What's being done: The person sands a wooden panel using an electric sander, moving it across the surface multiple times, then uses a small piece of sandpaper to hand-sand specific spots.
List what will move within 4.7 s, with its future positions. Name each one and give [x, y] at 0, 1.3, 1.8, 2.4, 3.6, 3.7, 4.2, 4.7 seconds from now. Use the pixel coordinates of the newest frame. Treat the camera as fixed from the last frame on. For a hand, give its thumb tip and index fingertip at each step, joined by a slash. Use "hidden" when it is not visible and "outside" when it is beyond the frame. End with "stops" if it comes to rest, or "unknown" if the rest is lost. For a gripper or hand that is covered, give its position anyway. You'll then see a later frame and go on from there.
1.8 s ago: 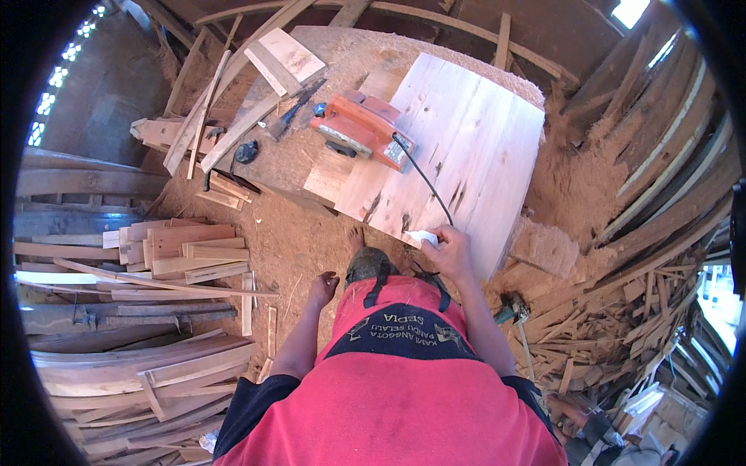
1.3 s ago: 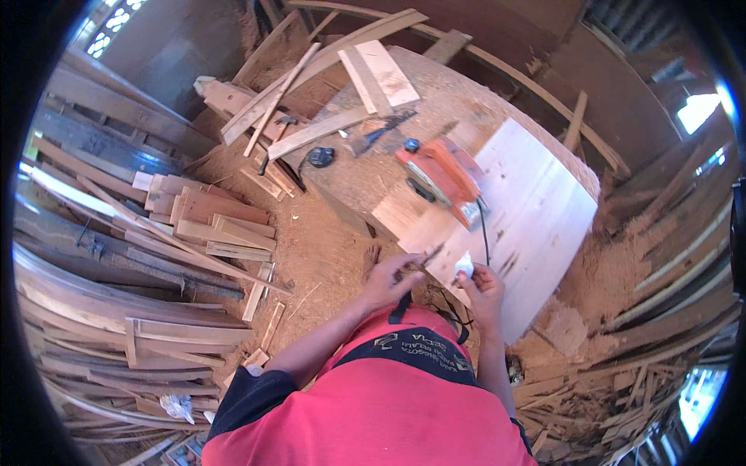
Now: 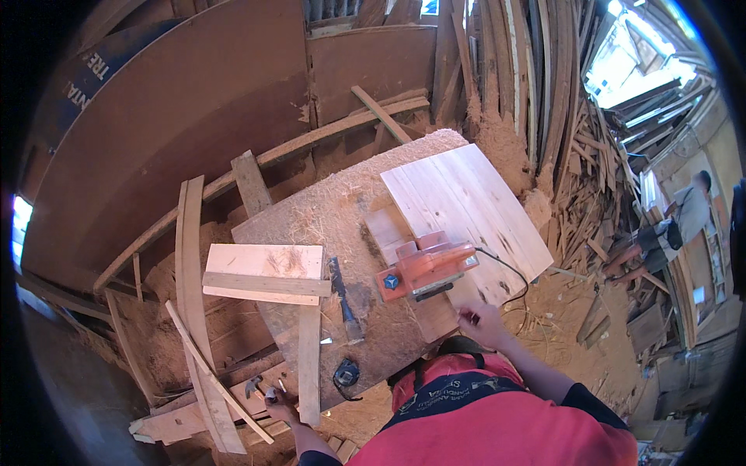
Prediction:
orange electric planer: [427, 268] [528, 240] [574, 335] [529, 396] [566, 383] [568, 384] [569, 366] [595, 317]
pale knotty wooden panel: [469, 224] [469, 224] [476, 231] [458, 261] [421, 271] [431, 264] [479, 254] [524, 243]
left hand: [277, 388]/[275, 390] [429, 365]/[431, 361] [457, 314]/[468, 316] [409, 352]/[421, 360] [364, 206]/[346, 227] [394, 186]/[372, 196] [479, 198]/[462, 189] [506, 321]/[518, 284]
right hand: [461, 323]/[459, 309] [559, 251]/[549, 232] [580, 326]/[579, 330] [527, 383]/[523, 390] [572, 381]/[572, 383] [574, 378]/[572, 381] [583, 367]/[581, 369] [611, 313]/[607, 315]

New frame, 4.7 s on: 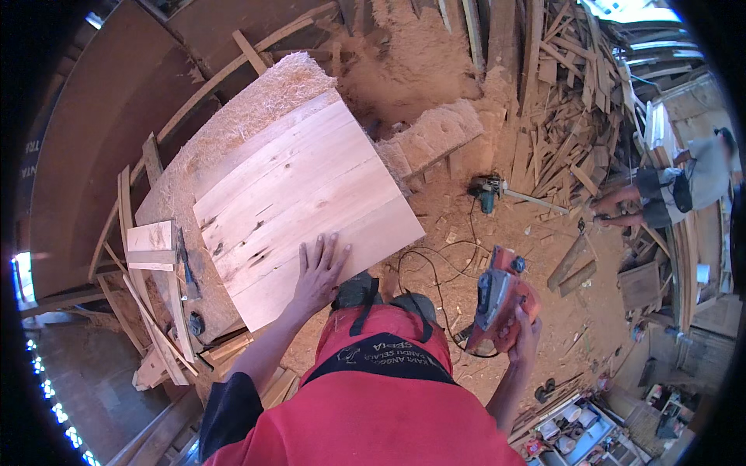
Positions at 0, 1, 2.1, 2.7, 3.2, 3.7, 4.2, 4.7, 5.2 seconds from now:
orange electric planer: [501, 303] [427, 259] [369, 171] [343, 145] [414, 242] [353, 156] [363, 193] [337, 171] [376, 211]
pale knotty wooden panel: [303, 207] [274, 217] [272, 194] [277, 196] [292, 203] [289, 205] stops
left hand: [342, 290]/[351, 246] [417, 279]/[445, 256] [275, 218]/[264, 203] [250, 175]/[240, 168] [270, 145]/[258, 144] [268, 150]/[261, 146] stops
right hand: [523, 309]/[519, 308] [433, 282]/[435, 267] [376, 190]/[381, 179] [350, 154]/[357, 128] [425, 281]/[429, 268] [362, 172]/[367, 150] [372, 218]/[377, 201] [343, 194]/[347, 177] [388, 244]/[396, 221]

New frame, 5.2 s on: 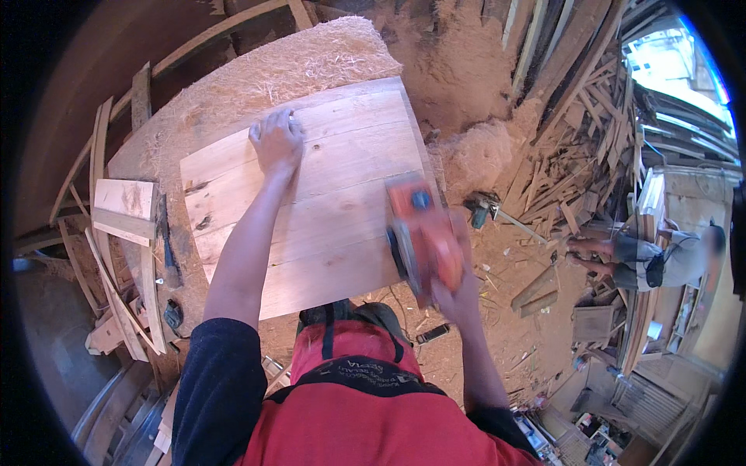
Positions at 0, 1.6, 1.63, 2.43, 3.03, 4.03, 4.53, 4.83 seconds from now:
orange electric planer: [424, 239] [425, 232] [427, 235] [416, 297] [351, 122] [364, 129] [429, 270] [420, 235]
pale knotty wooden panel: [305, 198] [324, 200] [324, 200] [315, 202] [302, 209] [302, 202] stops
left hand: [294, 121]/[290, 111] [416, 192]/[416, 176] [432, 175]/[435, 161] [280, 262]/[272, 236] stops
right hand: [433, 279]/[442, 254] [421, 288]/[432, 270] [422, 288]/[432, 270] [420, 340]/[427, 328] [354, 132]/[360, 116] [366, 141]/[373, 128] [437, 315]/[442, 298] [426, 282]/[429, 269]

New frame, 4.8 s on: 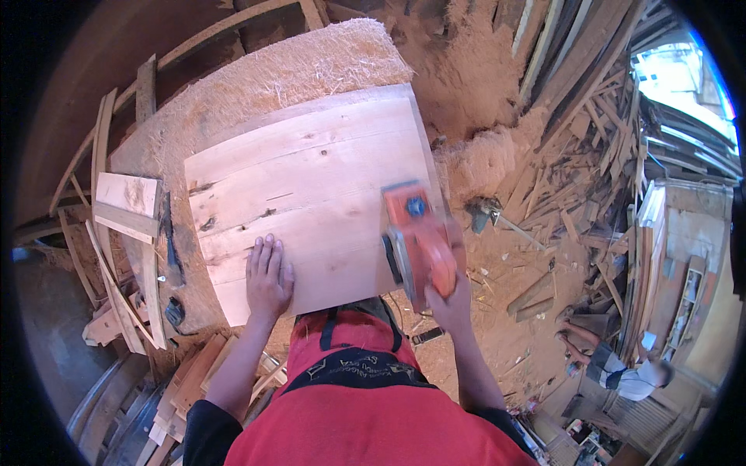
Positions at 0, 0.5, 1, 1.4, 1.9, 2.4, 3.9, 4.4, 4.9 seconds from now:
orange electric planer: [422, 242] [402, 155] [442, 259] [407, 112] [421, 286] [370, 152] [416, 245] [417, 273] [411, 309]
pale knotty wooden panel: [311, 206] [312, 205] [313, 203] [315, 205] [306, 201] [297, 197] [307, 195] [320, 220] [325, 217]
right hand: [426, 289]/[429, 276] [406, 172]/[418, 151] [448, 305]/[451, 297] [412, 117]/[417, 114] [423, 329]/[429, 308] [373, 171]/[382, 161] [419, 288]/[430, 266] [429, 310]/[436, 296] [421, 346]/[425, 331]

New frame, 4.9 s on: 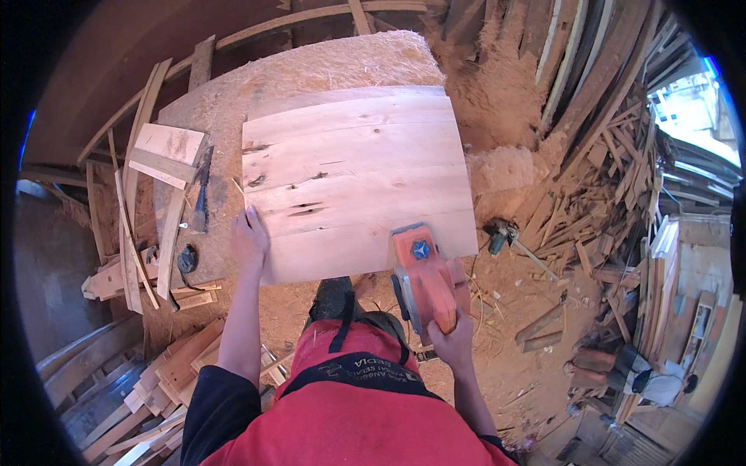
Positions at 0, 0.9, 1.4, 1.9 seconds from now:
orange electric planer: [428, 283] [402, 174] [419, 218] [386, 116]
right hand: [433, 322]/[439, 309] [406, 193]/[414, 175] [425, 253]/[431, 240] [386, 116]/[390, 113]

